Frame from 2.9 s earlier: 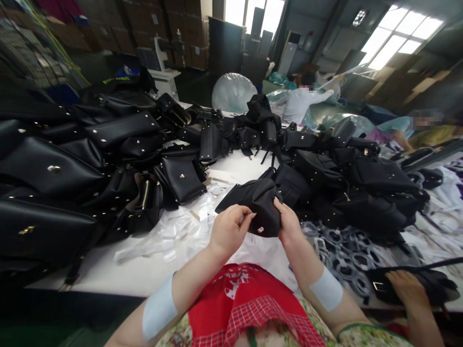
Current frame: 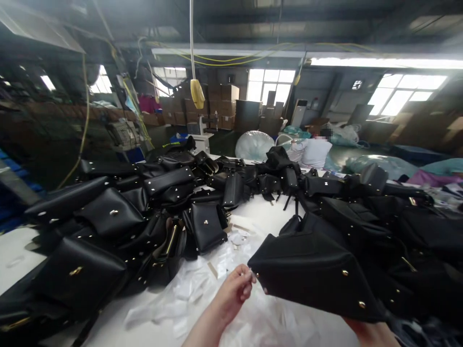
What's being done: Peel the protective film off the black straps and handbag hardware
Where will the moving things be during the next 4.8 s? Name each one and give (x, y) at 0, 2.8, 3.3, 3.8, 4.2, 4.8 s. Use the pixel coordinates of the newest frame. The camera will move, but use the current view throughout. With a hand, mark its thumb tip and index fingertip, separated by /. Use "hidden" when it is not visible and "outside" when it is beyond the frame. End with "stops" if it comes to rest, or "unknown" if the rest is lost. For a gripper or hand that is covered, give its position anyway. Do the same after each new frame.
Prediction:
black leather handbag with gold hardware: (315, 270) (311, 270) (321, 268) (326, 292) outside outside
left hand: (252, 275)/(247, 280) (263, 292)/(267, 296) (275, 295)/(273, 296) (245, 288)/(248, 280) (247, 277)/(252, 278) (275, 318)/(265, 338)

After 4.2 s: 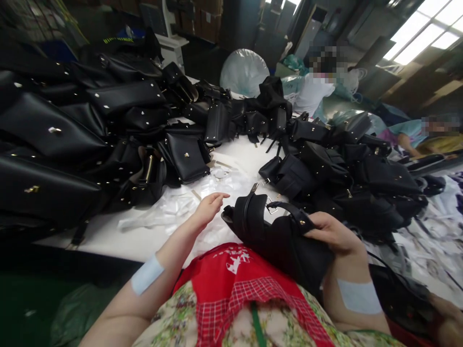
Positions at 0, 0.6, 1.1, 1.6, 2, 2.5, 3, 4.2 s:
black leather handbag with gold hardware: (279, 239) (267, 240) (264, 240) (266, 243) (269, 242) (269, 244) (270, 241) (273, 244)
left hand: (226, 196)/(230, 198) (248, 220)/(238, 231) (260, 237)/(248, 248) (252, 220)/(255, 221) (252, 221)/(256, 221) (257, 222)/(251, 226) (254, 226)/(256, 227) (256, 218)/(255, 219)
right hand: (302, 234)/(299, 237) (313, 267)/(285, 247) (261, 242)/(257, 242) (257, 244)/(270, 256) (256, 244)/(267, 256) (255, 246)/(267, 256) (256, 240)/(265, 251) (255, 242)/(256, 251)

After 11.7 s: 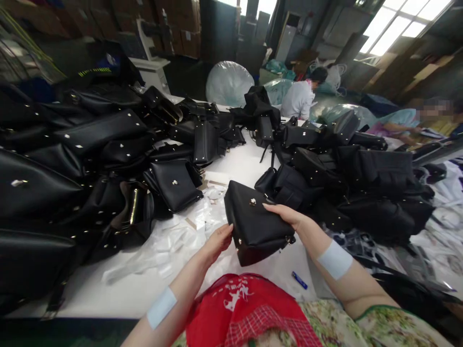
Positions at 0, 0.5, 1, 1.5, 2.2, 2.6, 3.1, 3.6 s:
black leather handbag with gold hardware: (257, 222) (294, 250) (290, 285) (276, 281) (271, 257) (276, 276) (275, 271) (266, 278)
left hand: (232, 224)/(235, 234) (255, 288)/(260, 282) (275, 284)/(268, 282) (273, 295)/(262, 293) (257, 284)/(253, 284) (247, 264)/(241, 268) (230, 243)/(234, 245) (229, 243)/(230, 244)
right hand: (265, 210)/(261, 215) (297, 236)/(293, 228) (284, 270)/(283, 267) unknown

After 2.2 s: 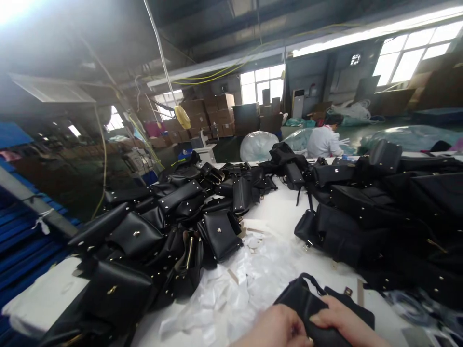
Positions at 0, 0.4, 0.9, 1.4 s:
black leather handbag with gold hardware: (322, 313) outside (336, 342) (317, 337)
left hand: outside (288, 307)/(284, 315) (270, 287)/(276, 292) (270, 287)/(272, 291)
right hand: (314, 322)/(312, 321) (328, 314)/(318, 324) (342, 324)/(323, 308) outside

